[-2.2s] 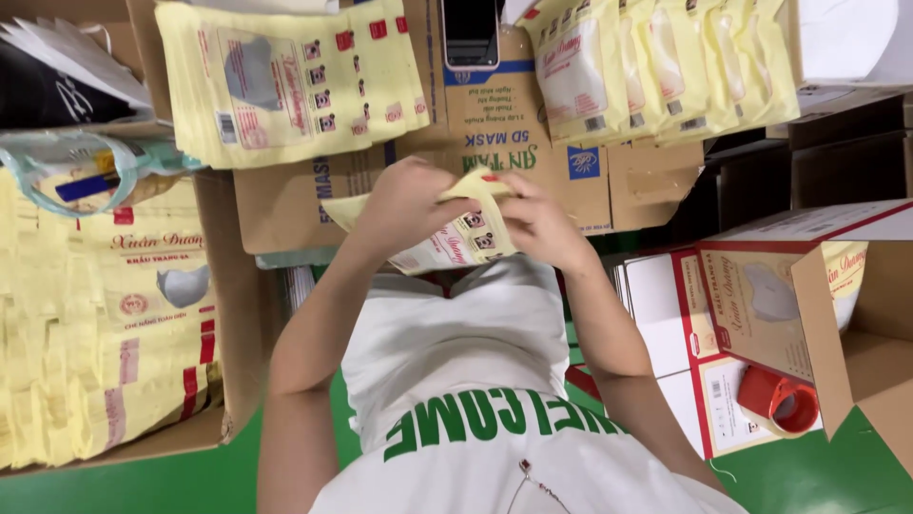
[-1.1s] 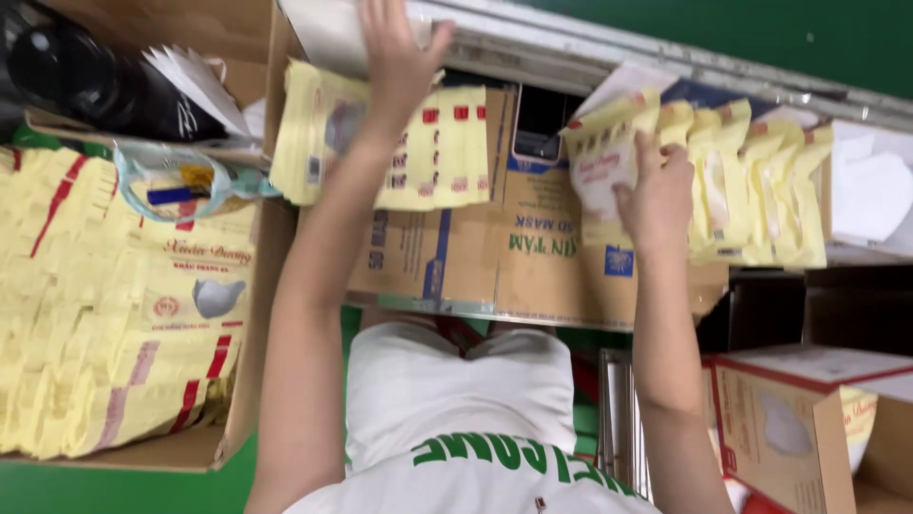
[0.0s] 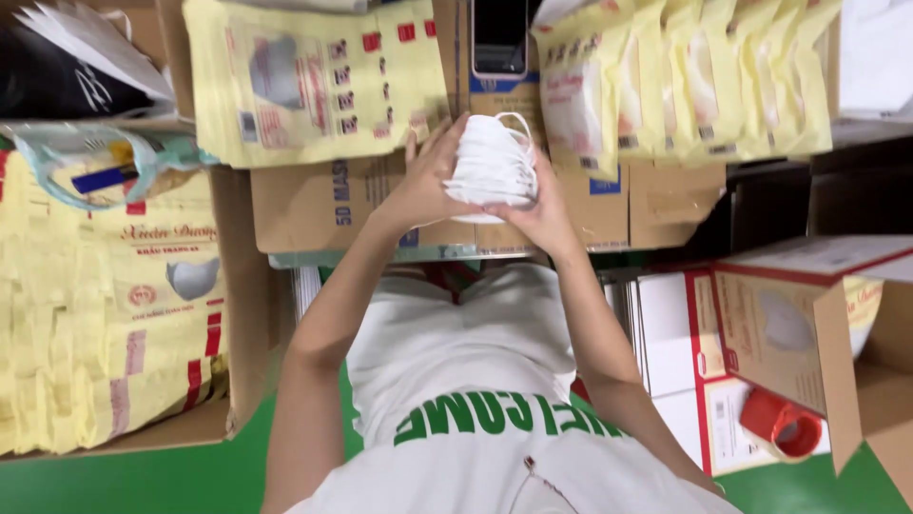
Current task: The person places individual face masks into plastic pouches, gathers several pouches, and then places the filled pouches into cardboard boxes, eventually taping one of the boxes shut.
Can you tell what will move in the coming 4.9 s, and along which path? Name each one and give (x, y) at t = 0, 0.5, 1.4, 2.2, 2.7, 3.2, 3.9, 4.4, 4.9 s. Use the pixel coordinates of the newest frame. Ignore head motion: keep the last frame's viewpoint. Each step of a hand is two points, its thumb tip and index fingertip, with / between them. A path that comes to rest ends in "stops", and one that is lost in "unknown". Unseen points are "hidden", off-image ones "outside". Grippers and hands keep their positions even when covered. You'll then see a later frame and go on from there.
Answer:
yellow mask pouch: (578, 97) (578, 97) (578, 97) (578, 97) (578, 97) (578, 97) (578, 97) (578, 97) (671, 104)
yellow mask pouch: (292, 83) (292, 83) (290, 96) (456, 110) (457, 194) (448, 233) (462, 226) (494, 123) (522, 84)
stack of white masks: (492, 164) (486, 185) (576, 215) (467, 178) (515, 213) hidden hidden hidden hidden
bunch of filled yellow pouches: (656, 83) (656, 83) (656, 83) (656, 83) (656, 83) (656, 83) (656, 83) (656, 83) (755, 104)
left hand: (486, 215)/(461, 115) (484, 219)/(454, 139) (364, 112)/(351, 100) (444, 172)/(431, 147) (477, 209)/(473, 163) (489, 205)/(467, 188) (476, 197)/(475, 187) (494, 128)/(464, 87) (507, 104)/(502, 56)
right hand: (496, 208)/(524, 153) (471, 225)/(517, 152) (556, 210)/(551, 168) (495, 186)/(510, 156) (537, 204)/(543, 175) (515, 223)/(508, 201) (507, 214)/(509, 207) (629, 154)/(734, 123) (718, 172)/(796, 156)

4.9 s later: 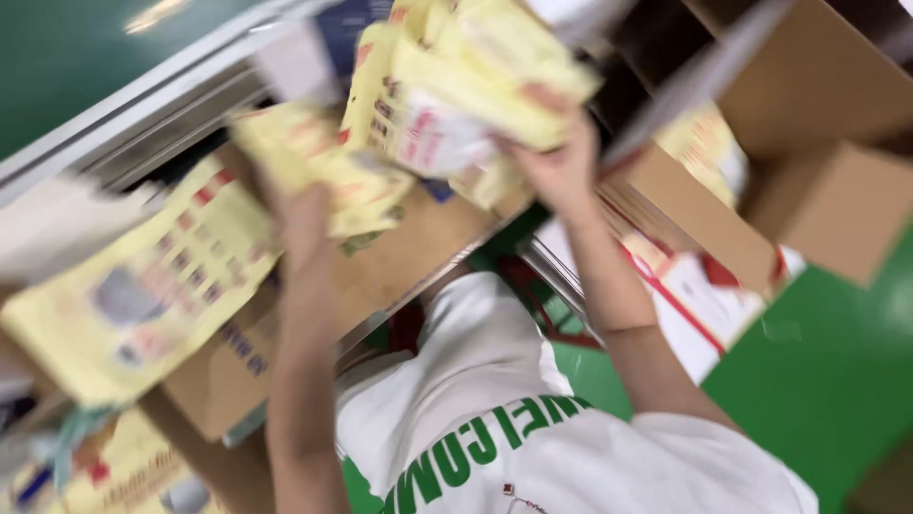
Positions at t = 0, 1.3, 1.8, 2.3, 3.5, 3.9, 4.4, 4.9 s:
yellow mask pouch: (317, 168) (694, 94) (671, 140) (694, 127) hidden hidden hidden hidden
bunch of filled yellow pouches: (478, 79) (694, 119) (676, 143) (693, 144) hidden hidden hidden hidden
white and red cardboard box: (728, 164) (685, 160) (690, 182) (664, 162) (611, 192) (630, 191) (646, 198) (646, 198)
red tape dispenser: (737, 262) (737, 262) hidden hidden (701, 176) (743, 134) (674, 185) (773, 234)
left hand: (320, 190)/(288, 155) (658, 215)/(658, 141) (658, 240)/(661, 206) (664, 273)/(633, 174) (568, 155)/(563, 125) (580, 158)/(571, 127) (544, 147)/(548, 159) (536, 191)/(522, 189)
right hand: (505, 137)/(546, 89) (746, 100)/(742, 46) (666, 207)/(672, 128) (765, 116)/(772, 85) (710, 202)/(716, 195) (830, 150)/(786, 152) (738, 172)/(727, 172) (745, 241)/(785, 239)

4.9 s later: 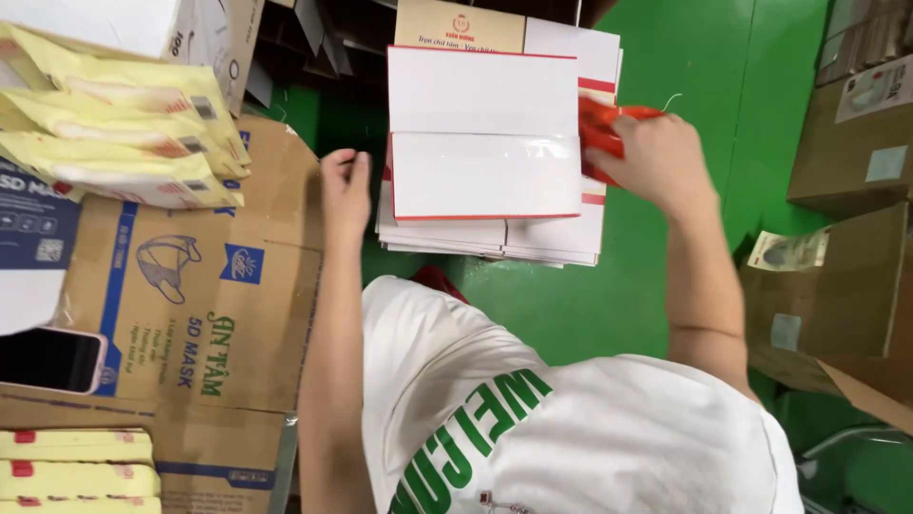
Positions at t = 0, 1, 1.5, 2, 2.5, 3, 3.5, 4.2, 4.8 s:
red tape dispenser: (611, 138) (591, 136) stops
white and red cardboard box: hidden hidden hidden outside (590, 18) (537, 143) stops
left hand: (371, 157)/(355, 156) (349, 98)/outside (259, 152)/(160, 43) (446, 201)/(432, 156) (543, 119)/(554, 89) (389, 192)/(379, 139) (203, 403)/(185, 408) outside outside

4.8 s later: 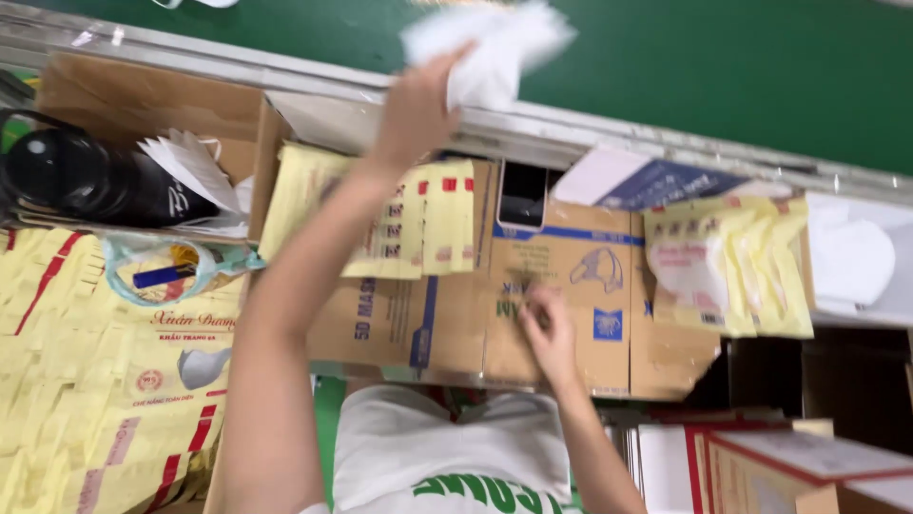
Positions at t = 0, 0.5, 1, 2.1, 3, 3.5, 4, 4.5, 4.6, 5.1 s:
stack of white masks: (488, 50) (430, 256) (507, 305) (672, 353) (523, 304) (534, 304) (543, 296) (537, 297) stops
yellow mask pouch: (357, 217) (357, 217) (357, 217) (357, 217) (357, 217) (357, 217) (357, 217) (353, 216) (350, 212) (376, 224)
left hand: (458, 105)/(473, 39) (418, 277)/(419, 264) (496, 350)/(472, 264) (490, 349)/(499, 346) (521, 326)/(528, 318) (521, 328)/(507, 284) (425, 260)/(422, 245) (404, 228)/(399, 233) (398, 223)/(389, 224) (417, 241)/(411, 233)
right hand: (524, 314)/(535, 295) (590, 309)/(597, 291) (520, 335)/(526, 302) (606, 327)/(582, 305) (543, 328)/(550, 309) (528, 331)/(557, 291) (556, 317)/(557, 305) (548, 318)/(557, 305) (545, 321)/(554, 309) (545, 327)/(557, 313)

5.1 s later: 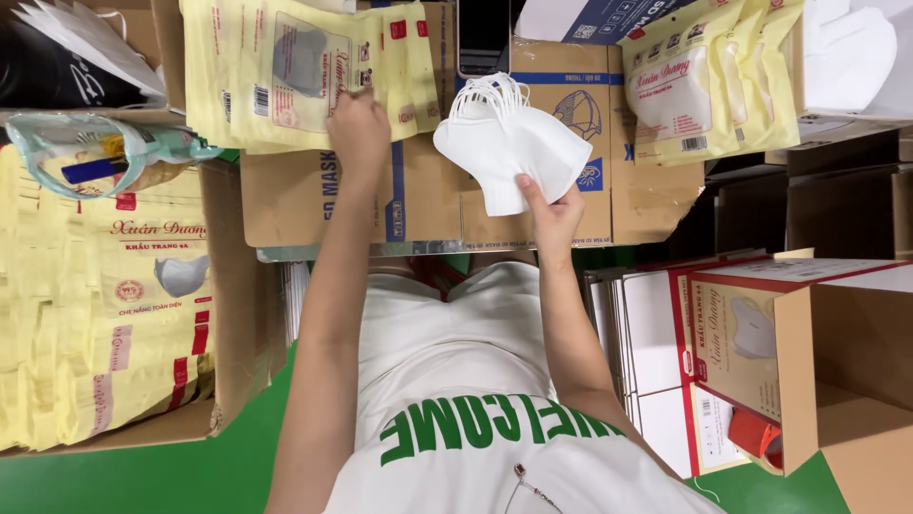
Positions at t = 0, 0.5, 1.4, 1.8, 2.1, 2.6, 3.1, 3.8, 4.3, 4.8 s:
stack of white masks: (511, 148) (502, 169) (531, 200) hidden hidden hidden hidden hidden hidden hidden
yellow mask pouch: (317, 74) (452, 81) (431, 223) (443, 230) (455, 212) (459, 214) (637, 92) (642, 87) stops
yellow mask pouch: hidden (358, 97) (358, 97) (358, 97) (358, 97) (358, 97) (357, 105) (290, 76) (319, 81) (319, 81)
left hand: (373, 102)/(366, 94) (441, 131)/(439, 113) (489, 218)/(471, 201) (488, 198)/(468, 189) (461, 156)/(467, 160) (478, 179)/(475, 172) (423, 200)/(394, 130) (371, 160)/(305, 83) (488, 210)/(488, 175) (484, 210)/(485, 185)
right hand: (524, 178)/(537, 163) (522, 181)/(536, 154) (518, 225)/(533, 158) (516, 225)/(508, 219) (528, 210)/(538, 178) (514, 202)/(519, 196) (660, 104)/(687, 48) (547, 155)/(571, 122) (501, 185)/(502, 174) (501, 191)/(500, 181)

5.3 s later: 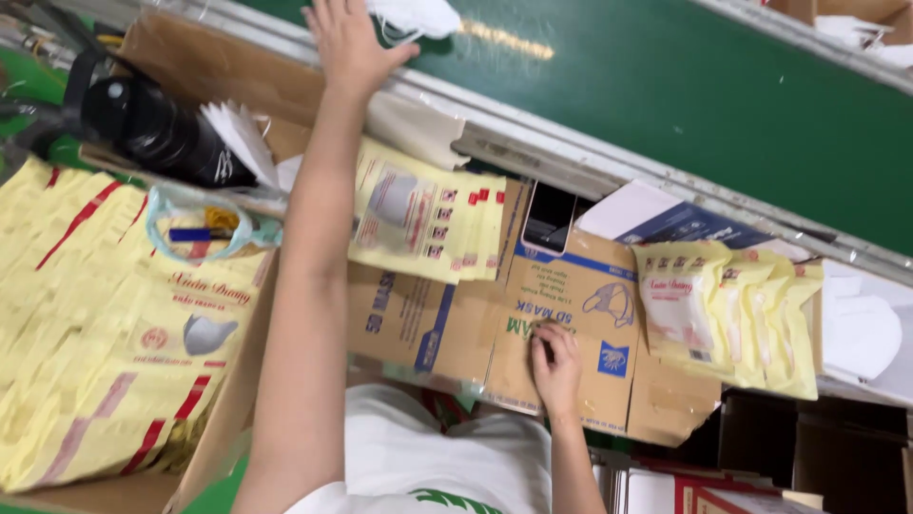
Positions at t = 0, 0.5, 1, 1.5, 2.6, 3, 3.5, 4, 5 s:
yellow mask pouch: (407, 211) (407, 211) (407, 211) (407, 211) (407, 211) (407, 211) (407, 211) (407, 211) (540, 237)
stack of white masks: (414, 14) (542, 80) (557, 304) (553, 303) (583, 339) (604, 328) (550, 326) (535, 290) (547, 286)
left hand: (416, 43)/outside (529, 109)/(547, 87) (537, 349)/(540, 251) (540, 348)/(540, 271) (507, 398)/(511, 383) (520, 404)/(529, 394) (533, 343)/(523, 288) (526, 320)/(518, 285) (514, 301)/(514, 294)
right hand: (537, 341)/(539, 332) (543, 319)/(553, 305) (554, 343)/(598, 308) (520, 346)/(550, 307) (618, 349)/(619, 318) (606, 334)/(605, 313) (535, 351)/(593, 307) (548, 336)/(588, 313) (556, 314)/(576, 296)

